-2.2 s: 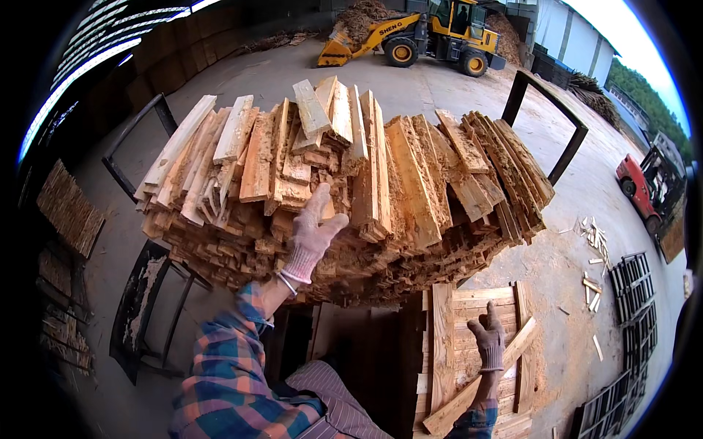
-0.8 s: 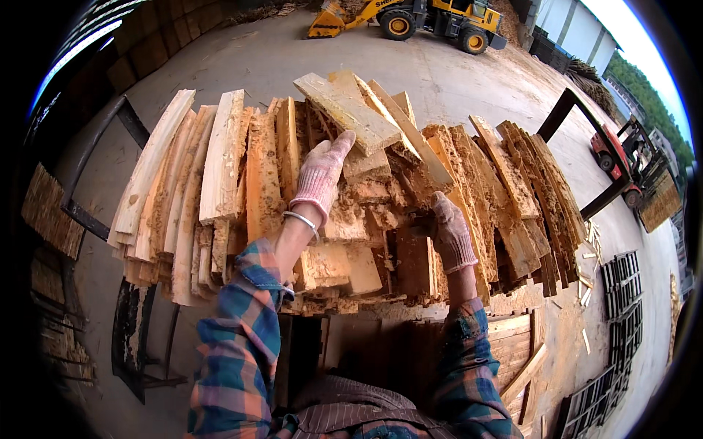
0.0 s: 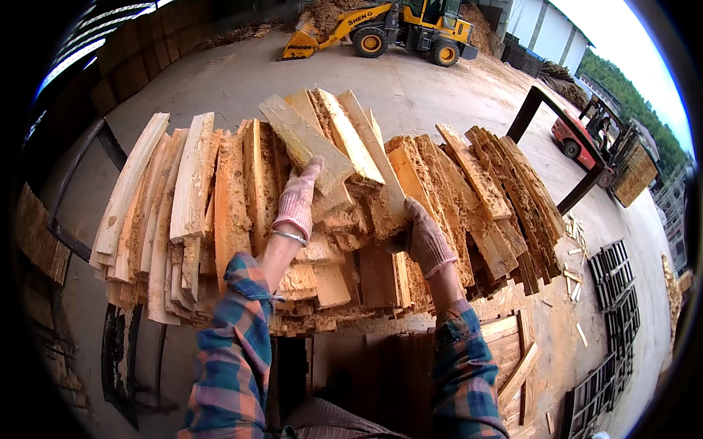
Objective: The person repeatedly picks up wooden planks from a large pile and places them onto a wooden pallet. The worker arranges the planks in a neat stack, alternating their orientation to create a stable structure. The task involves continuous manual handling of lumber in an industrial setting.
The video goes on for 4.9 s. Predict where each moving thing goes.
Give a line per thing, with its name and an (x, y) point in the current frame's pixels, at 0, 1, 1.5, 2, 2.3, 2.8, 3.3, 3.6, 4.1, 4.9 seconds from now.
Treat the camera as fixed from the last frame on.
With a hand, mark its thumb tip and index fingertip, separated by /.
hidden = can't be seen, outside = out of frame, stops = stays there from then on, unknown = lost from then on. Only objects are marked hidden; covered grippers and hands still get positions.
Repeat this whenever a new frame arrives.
bundle of rough wooden planks: (338, 154) (371, 284) (388, 303) (520, 392) (580, 427) outside (522, 438) (510, 421) (491, 423) outside
left hand: (312, 174)/(306, 163) (313, 301)/(334, 293) (326, 331)/(327, 316) (430, 418)/(426, 392) outside outside (490, 430)/(486, 433) (476, 415)/(481, 412) (457, 404)/(462, 403) outside
right hand: (412, 198)/(391, 206) (423, 316)/(419, 302) (432, 320)/(424, 311) outside/(532, 399) outside outside outside (529, 427)/(537, 425) (499, 417)/(516, 413) outside

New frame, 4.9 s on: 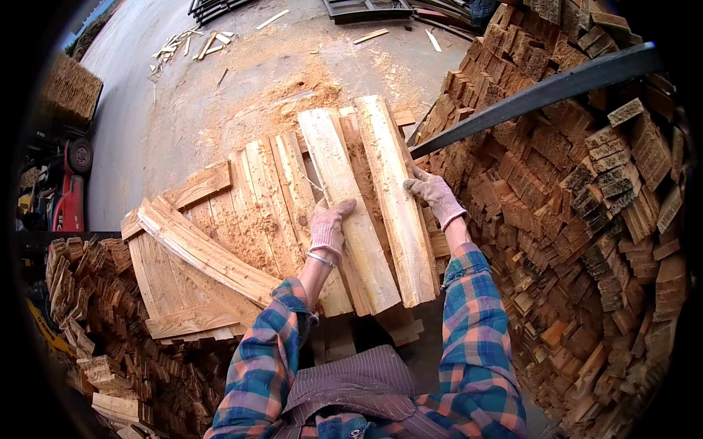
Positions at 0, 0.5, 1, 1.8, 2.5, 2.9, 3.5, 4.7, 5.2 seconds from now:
bundle of rough wooden planks: (368, 203) (373, 200) (374, 199) (351, 204) stops
wide pale wooden plank: hidden hidden hidden (406, 179) (380, 173) (342, 155) (311, 140) (310, 133) (310, 133)
flat tan wooden plank: hidden hidden hidden hidden hidden hidden hidden (192, 275) (314, 262)
narrow pale wooden plank: hidden hidden hidden hidden hidden hidden hidden (173, 249) (309, 276)
long tan wooden plank: (209, 252) (209, 252) (209, 252) (209, 252) (209, 252) (209, 252) (209, 252) (209, 252) (173, 278)
pair of pale wooden planks: hidden hidden (335, 203) (191, 273) (192, 272) (185, 270) (185, 263) (152, 295) (152, 293)
left hand: (332, 203)/(344, 197) (330, 208)/(328, 201) (355, 216)/(313, 188) (197, 279)/(172, 278) (205, 274)/(179, 278) (207, 278)/(181, 280) (204, 274)/(177, 279) (155, 290)/(145, 288) (214, 270)/(177, 265)
right hand: (410, 180)/(408, 171) (413, 182)/(415, 161) (422, 178)/(419, 161) (390, 185)/(411, 141) (365, 190)/(384, 148) (346, 169)/(315, 139) (281, 136)/(273, 130) (214, 274)/(211, 227) (363, 270)/(339, 242)

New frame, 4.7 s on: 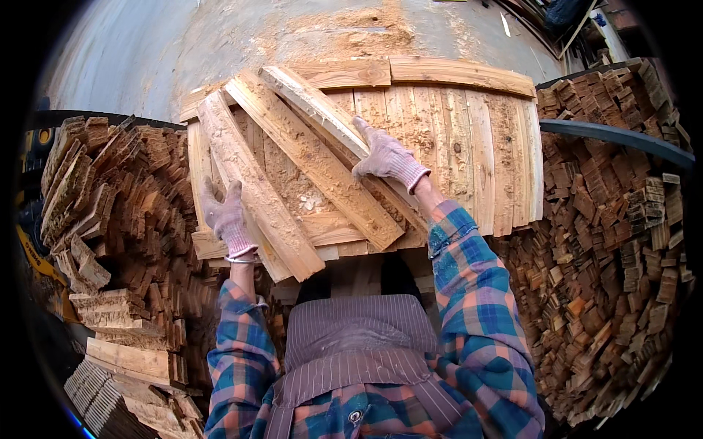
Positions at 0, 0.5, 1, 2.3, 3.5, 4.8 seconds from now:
flat tan wooden plank: (357, 165) (469, 187) (473, 208) (477, 188) (449, 208) (449, 208)
narrow pale wooden plank: (335, 126) (458, 198) (474, 220) (472, 204) (487, 136) (487, 136)
long tan wooden plank: (313, 159) (310, 166) (288, 176) (282, 177) (429, 133) (456, 126)
pair of pale wooden planks: (253, 187) (266, 181) (266, 181) (266, 181) (263, 176) (208, 175)
left hand: (239, 182)/(214, 179) (333, 170)/(283, 155) (309, 181)/(271, 166) (292, 174)/(268, 157) (247, 176)/(256, 169) (191, 179)/(191, 176)
right hand: (355, 173)/(359, 120) (486, 206)/(475, 176) (488, 224)/(471, 196) (473, 193)/(454, 178) (405, 146)/(417, 115) (230, 191)/(239, 161)

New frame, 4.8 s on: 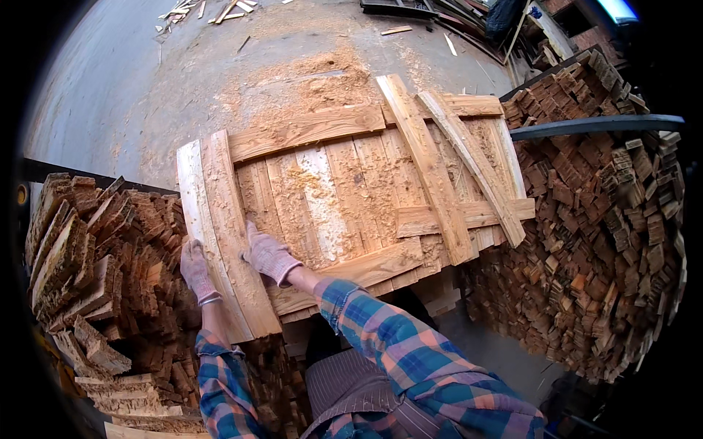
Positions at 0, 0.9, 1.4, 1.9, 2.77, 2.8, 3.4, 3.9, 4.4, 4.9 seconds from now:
bundle of sawdust-covered planks: hidden outside outside outside outside outside outside outside outside (306, 186)
left hand: (195, 243)/(194, 240) (379, 304)/(351, 301) (315, 404)/(292, 403) outside outside outside outside/(187, 435) outside outside/(245, 431) (308, 252)/(308, 254)
right hand: (242, 251)/(246, 220) (471, 172)/(477, 140) (425, 184)/(420, 152) outside outside unknown

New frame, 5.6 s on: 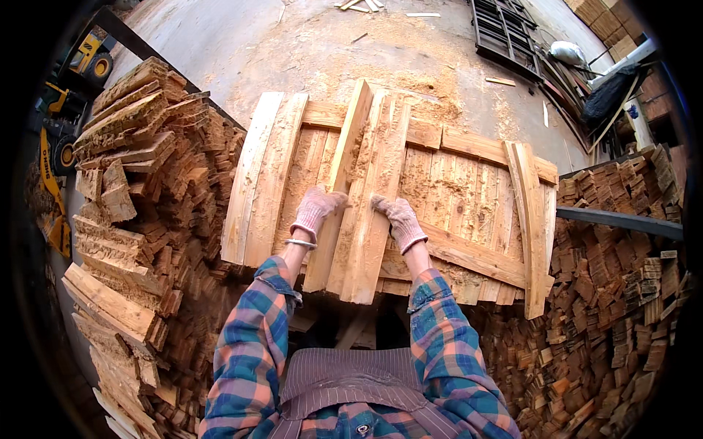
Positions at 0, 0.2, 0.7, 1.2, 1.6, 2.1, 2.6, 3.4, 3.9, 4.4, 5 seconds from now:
bundle of sawdust-covered planks: (360, 192) (358, 198) (366, 199) (344, 197) (327, 193) (334, 193) stops
bundle of orange-brown planks: (123, 233) (123, 233) (123, 233) (123, 233) (123, 233) (123, 233) (123, 233) (123, 233) (123, 233) (129, 246) (121, 244)
pair of pale wooden planks: (261, 178) (261, 178) (261, 178) (266, 180) (266, 181) (267, 178) (267, 178) (270, 178) (280, 156) stops
left hand: (331, 199)/(337, 193) (321, 196)/(321, 183) (341, 241)/(346, 207) (258, 187)/(235, 176) (253, 189)/(235, 180) (252, 188)/(247, 186) (251, 187)/(247, 187) (268, 185)/(237, 178) (219, 350)/(217, 344) (206, 338)/(209, 323) (189, 270)/(188, 261)
right hand: (378, 205)/(374, 202) (388, 202)/(384, 200) (432, 208)/(429, 205) (387, 211)/(384, 209) (346, 208)/(384, 174) (343, 203)/(381, 170) (386, 208)/(425, 179) (421, 195)/(438, 180) (287, 225)/(277, 192) (148, 253)/(148, 205) (139, 282)/(124, 245)

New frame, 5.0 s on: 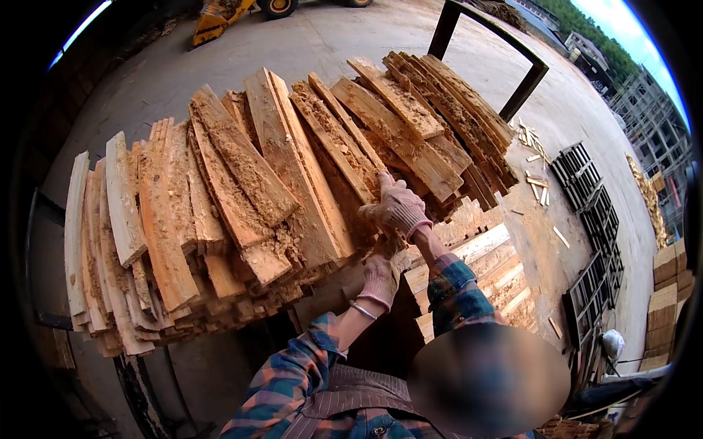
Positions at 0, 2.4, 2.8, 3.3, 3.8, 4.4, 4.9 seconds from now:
bundle of orange-brown planks: (346, 148) (510, 216) (550, 312) (497, 380) (502, 386) (496, 377) (498, 376)
left hand: (388, 251)/(388, 243) (457, 284)/(462, 274) (519, 335)/(522, 332) (501, 356)/(496, 354) (504, 368)/(514, 351) (487, 359)/(498, 343) (486, 358)/(497, 341)
right hand: (370, 211)/(387, 175) (500, 314)/(520, 272) (537, 342)/(540, 334) (517, 387)/(512, 384) (518, 395)/(521, 392) (507, 382)/(522, 388) (514, 399)/(528, 398)

